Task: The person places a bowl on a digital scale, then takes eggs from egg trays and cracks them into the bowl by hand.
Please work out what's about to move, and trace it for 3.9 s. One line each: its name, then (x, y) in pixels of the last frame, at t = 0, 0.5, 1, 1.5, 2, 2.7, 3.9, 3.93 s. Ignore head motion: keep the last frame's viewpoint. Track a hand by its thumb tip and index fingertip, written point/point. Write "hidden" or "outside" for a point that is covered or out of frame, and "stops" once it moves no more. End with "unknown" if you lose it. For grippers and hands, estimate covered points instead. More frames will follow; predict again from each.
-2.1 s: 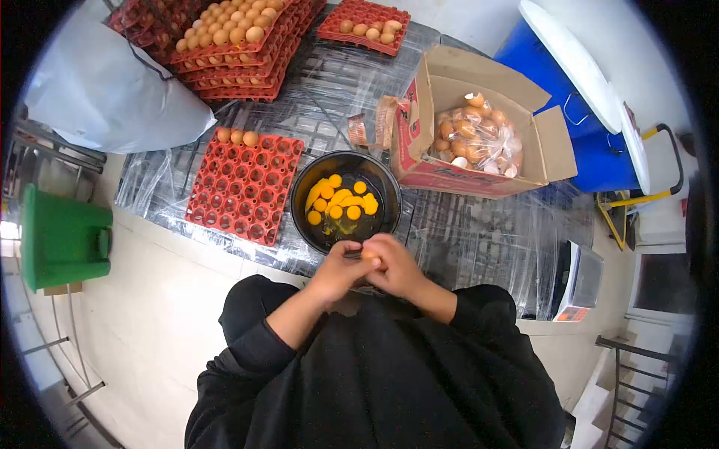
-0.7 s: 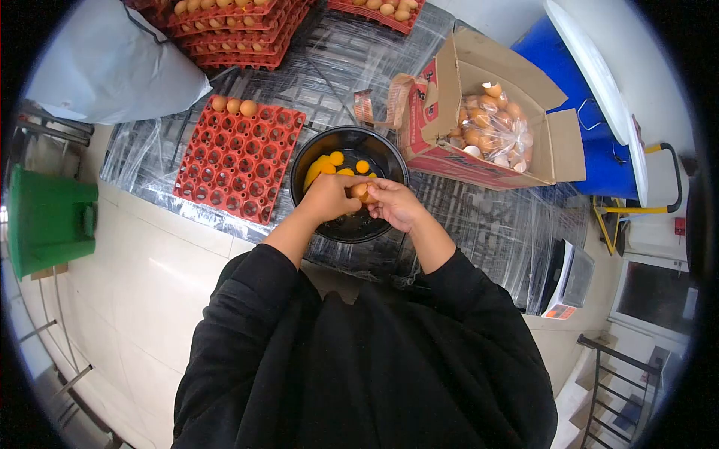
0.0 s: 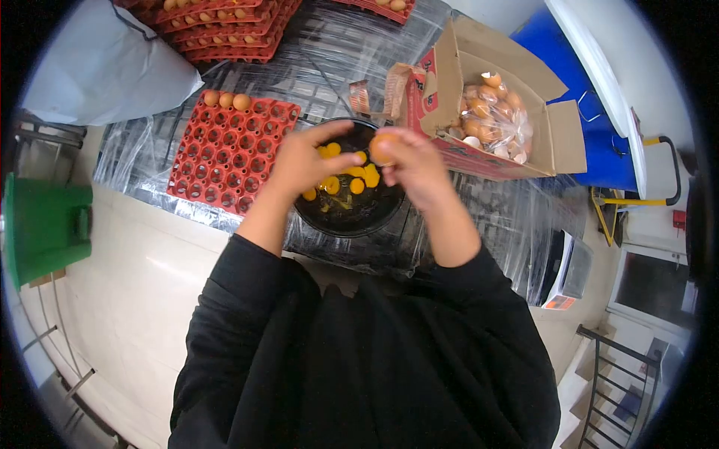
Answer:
brown egg: (242, 102) (242, 100) (257, 86) (379, 219) (403, 206) (355, 200) (363, 191) (375, 185)
left hand: (352, 155)/(343, 124) (252, 113)/(235, 96) (272, 94)/(254, 89) (360, 211)/(340, 178) (339, 190)/(323, 169) (354, 205)/(363, 182) (354, 191)/(354, 160) (349, 183)/(345, 152)
right hand: (384, 140)/(379, 135) (510, 140)/(528, 129) (440, 189)/(460, 164) (373, 218)/(377, 191) (397, 204)/(402, 181) (363, 180)/(355, 181) (376, 167)/(370, 166) (388, 159)/(381, 156)

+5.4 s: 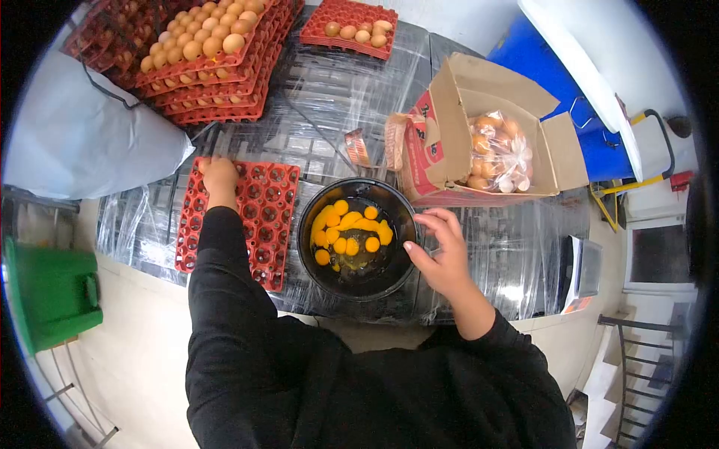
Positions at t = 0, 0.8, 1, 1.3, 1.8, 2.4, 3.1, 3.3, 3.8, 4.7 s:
brown egg: (220, 165) (400, 300) (423, 276) (424, 267) (386, 267) (367, 260) (362, 252) (411, 232) hidden hidden
brown egg: (203, 165) (203, 165) (203, 165) (203, 165) (203, 165) (203, 165) (203, 165) (203, 165) (204, 163) (421, 262)
left hand: (232, 168)/(226, 162) (390, 286)/(383, 259) (376, 262)/(366, 234) (342, 240)/(334, 228) (381, 265)/(388, 238) (357, 260)/(366, 239) (358, 252)/(357, 220) (303, 209)/(287, 181) (215, 165)/(207, 156) (347, 259)/(334, 230)
right hand: (411, 246)/(419, 219) (382, 300)/(384, 275) (407, 278)/(407, 257) (412, 266)/(414, 248) (382, 245)/(375, 239) (363, 242)/(357, 243) (357, 233)/(353, 232) (422, 204)/(410, 193) (521, 193)/(533, 174) (410, 267)/(416, 247)

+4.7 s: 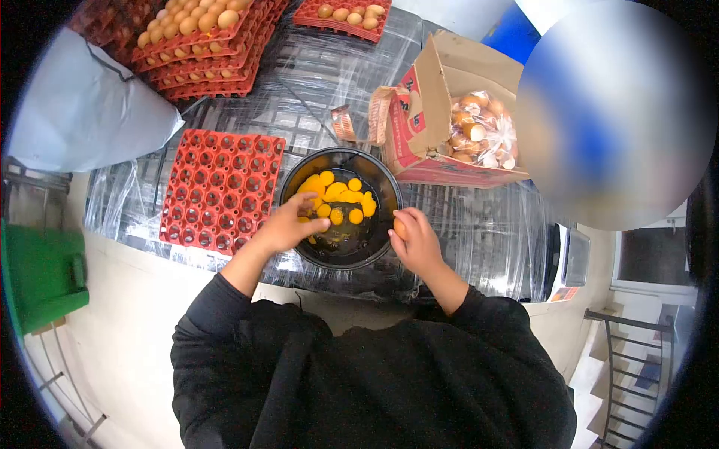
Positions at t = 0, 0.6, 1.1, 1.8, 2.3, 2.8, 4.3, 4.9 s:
brown egg: (401, 228) (382, 212) (350, 218) (354, 214) (349, 210) (335, 207) (322, 196) (510, 108)
left hand: (326, 223)/(315, 197) (357, 223)/(356, 189) (341, 230)/(349, 208) (347, 222)/(353, 203) (341, 219)/(350, 198) (329, 215)/(336, 194) (322, 207)/(325, 185) (211, 191)/(201, 183)
right hand: (390, 234)/(396, 213) (375, 219)/(372, 202) (353, 207)/(342, 209) (354, 203)/(344, 206) (352, 201)/(340, 202) (338, 200)/(328, 202) (320, 195)/(320, 193) (516, 107)/(508, 104)

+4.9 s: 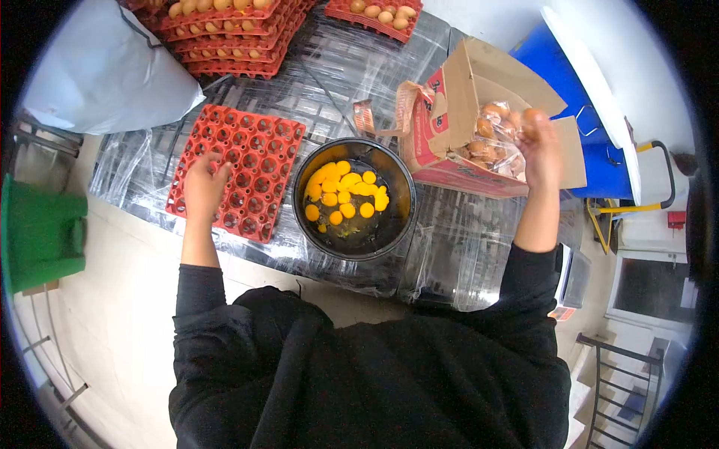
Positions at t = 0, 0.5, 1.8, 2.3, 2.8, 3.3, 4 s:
brown egg: hidden outside (298, 32) (404, 222) (412, 204) (371, 199) (356, 199)
left hand: (227, 166)/(218, 156) (236, 188)/(214, 169) (167, 205)/(163, 204) (310, 183)/(303, 144) (365, 212)/(370, 170) (366, 211)/(372, 189) (343, 210)/(352, 195)
right hand: (537, 119)/(530, 116) (500, 137)/(515, 124) (291, 31)/(295, 24) (403, 233)/(406, 210) (408, 210)/(406, 192) (375, 189)/(369, 191) (357, 200)/(353, 198)

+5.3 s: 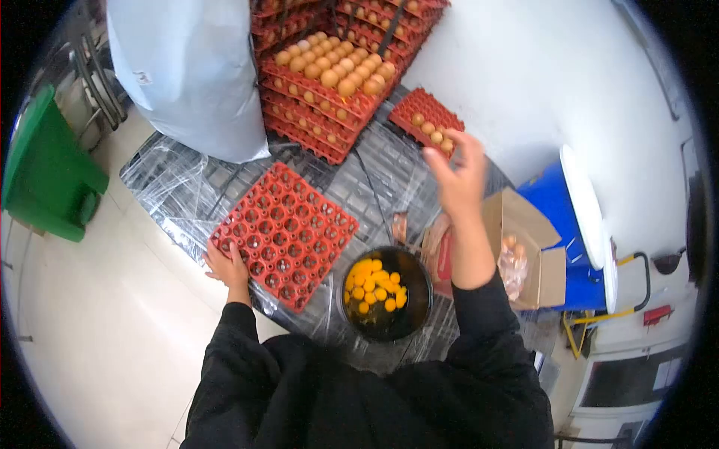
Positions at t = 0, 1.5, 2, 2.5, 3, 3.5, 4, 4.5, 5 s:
brown egg: (346, 88) (423, 322) (433, 319) (402, 304) (389, 300) (410, 283) hidden hidden hidden
brown egg: (372, 88) (372, 88) (372, 88) (372, 88) (372, 88) (372, 88) (372, 88) (372, 88) (393, 115)
left hand: (233, 244)/(209, 241) (342, 257)/(331, 226) (371, 288)/(375, 257) (400, 313)/(410, 296) (384, 308)/(395, 294) (385, 289)/(393, 265) (229, 253)/(213, 250) (237, 252)/(222, 245) (241, 250)/(222, 244)
right hand: (431, 155)/(447, 136) (421, 326)/(426, 311) (428, 321)/(433, 306) (410, 298)/(400, 296) (394, 298)/(388, 296) (404, 286)/(405, 281) (519, 245)/(536, 236) (378, 97)/(385, 83) (396, 107)/(391, 103)

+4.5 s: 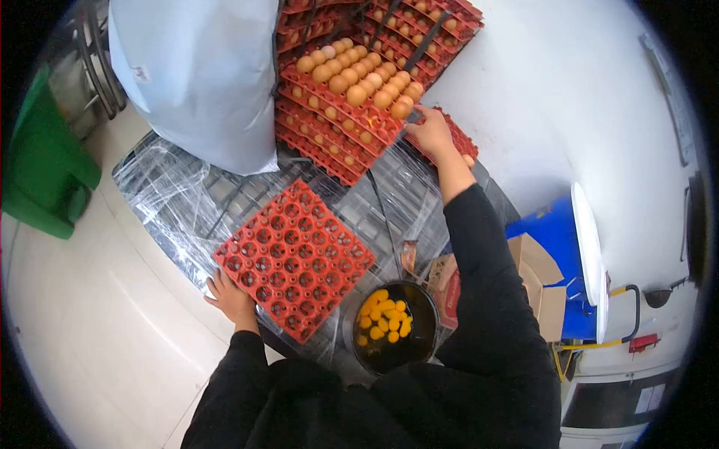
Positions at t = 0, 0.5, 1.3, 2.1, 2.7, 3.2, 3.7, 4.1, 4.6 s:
brown egg: (399, 110) (426, 149) (431, 362) (413, 343) (402, 338) (400, 333) (404, 325) (546, 317) hidden
left hand: (240, 278)/(222, 268) (245, 276)/(223, 267) (356, 283)/(344, 264) (410, 353)/(423, 339) (401, 345)/(411, 331) (398, 342)/(413, 330) (403, 337)/(418, 317) (246, 271)/(226, 260) (234, 285)/(219, 275)
right hand: (410, 125)/(418, 109) (432, 144)/(425, 136) (427, 367)/(435, 352) (423, 340)/(413, 338) (411, 335)/(402, 330) (400, 333)/(395, 327) (403, 324)/(398, 320) (552, 319)/(545, 305) (408, 141)/(426, 117)

